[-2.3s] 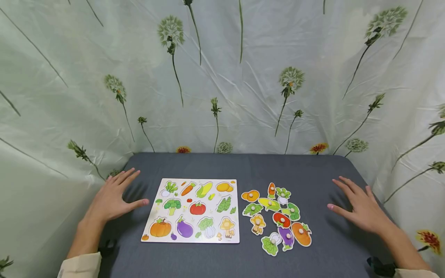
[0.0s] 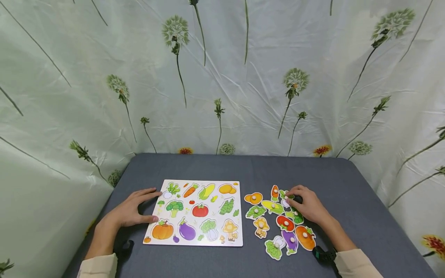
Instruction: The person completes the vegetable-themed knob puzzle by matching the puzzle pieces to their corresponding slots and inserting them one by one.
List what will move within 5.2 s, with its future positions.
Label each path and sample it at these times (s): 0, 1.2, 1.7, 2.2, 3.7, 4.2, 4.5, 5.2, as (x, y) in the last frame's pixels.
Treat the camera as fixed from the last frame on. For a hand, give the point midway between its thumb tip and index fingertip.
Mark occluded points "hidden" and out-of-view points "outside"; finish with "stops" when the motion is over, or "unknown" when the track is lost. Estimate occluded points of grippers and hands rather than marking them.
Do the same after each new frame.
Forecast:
white radish puzzle piece: (285, 198) (262, 187) (238, 185) (215, 187) (171, 193) stops
right hand: (285, 200) (261, 189) (237, 188) (213, 188) (168, 194) (166, 192) (166, 193) (174, 192)

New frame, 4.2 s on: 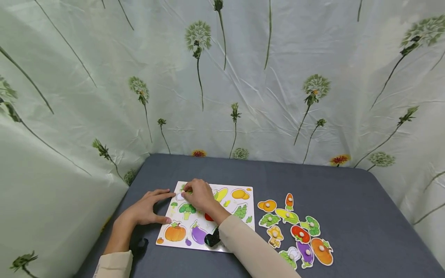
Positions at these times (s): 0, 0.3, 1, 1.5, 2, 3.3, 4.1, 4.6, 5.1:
orange carrot puzzle piece: (289, 202) (289, 202) (289, 202) (289, 202) hidden (292, 201) (292, 201) (289, 196) (287, 190)
right hand: (179, 194) (180, 195) (188, 194) (212, 189) (252, 188) (291, 197) (290, 202) (289, 198) (286, 192)

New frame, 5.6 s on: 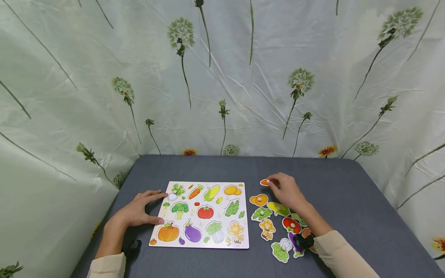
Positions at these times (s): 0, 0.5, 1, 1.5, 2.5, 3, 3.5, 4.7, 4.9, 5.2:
orange carrot puzzle piece: (267, 183) (255, 181) (243, 180) (234, 179) (215, 181) (205, 185) (198, 189) (194, 193) stops
right hand: (266, 183) (253, 182) (240, 181) (232, 181) (213, 182) (202, 186) (196, 188) (190, 195) stops

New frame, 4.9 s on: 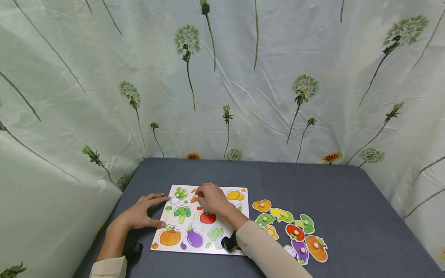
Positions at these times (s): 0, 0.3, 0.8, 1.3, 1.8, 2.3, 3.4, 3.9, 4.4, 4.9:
yellow corn puzzle piece: (282, 215) (282, 215) (282, 215) (282, 215) (282, 215) (282, 215) (282, 215) (281, 215) (283, 212) (276, 206)
right hand: (193, 198) (193, 198) (204, 197) (225, 194) (246, 194) (268, 200) (282, 218) (279, 217) (281, 213) (274, 208)

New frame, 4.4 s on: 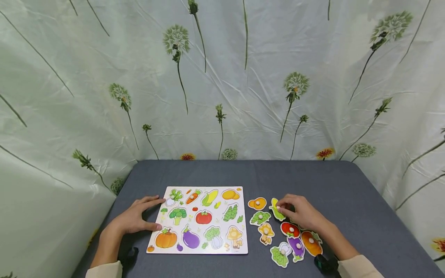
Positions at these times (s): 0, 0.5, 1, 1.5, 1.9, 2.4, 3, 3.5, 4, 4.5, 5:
yellow corn puzzle piece: (277, 209) (270, 203) (258, 198) (245, 196) (233, 193) (223, 192) (214, 195) (210, 198) stops
right hand: (276, 211) (269, 205) (256, 200) (242, 197) (231, 194) (220, 194) (213, 195) (209, 198) (206, 199) (207, 199) (209, 197)

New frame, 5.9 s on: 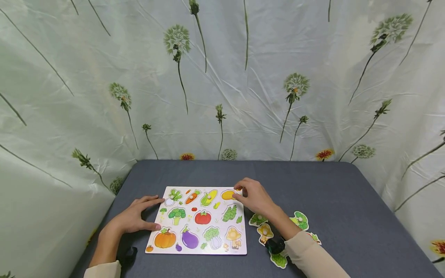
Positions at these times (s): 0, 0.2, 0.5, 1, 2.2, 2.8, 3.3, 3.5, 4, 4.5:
orange-yellow potato puzzle piece: (257, 204) (257, 204) (257, 204) (257, 204) (258, 197) (255, 191) (246, 188) (242, 188) (234, 189) (231, 191)
right hand: (231, 195) (237, 195) (244, 196) (253, 199) (255, 200) (253, 193) (244, 189) (240, 190) (232, 191) (228, 192)

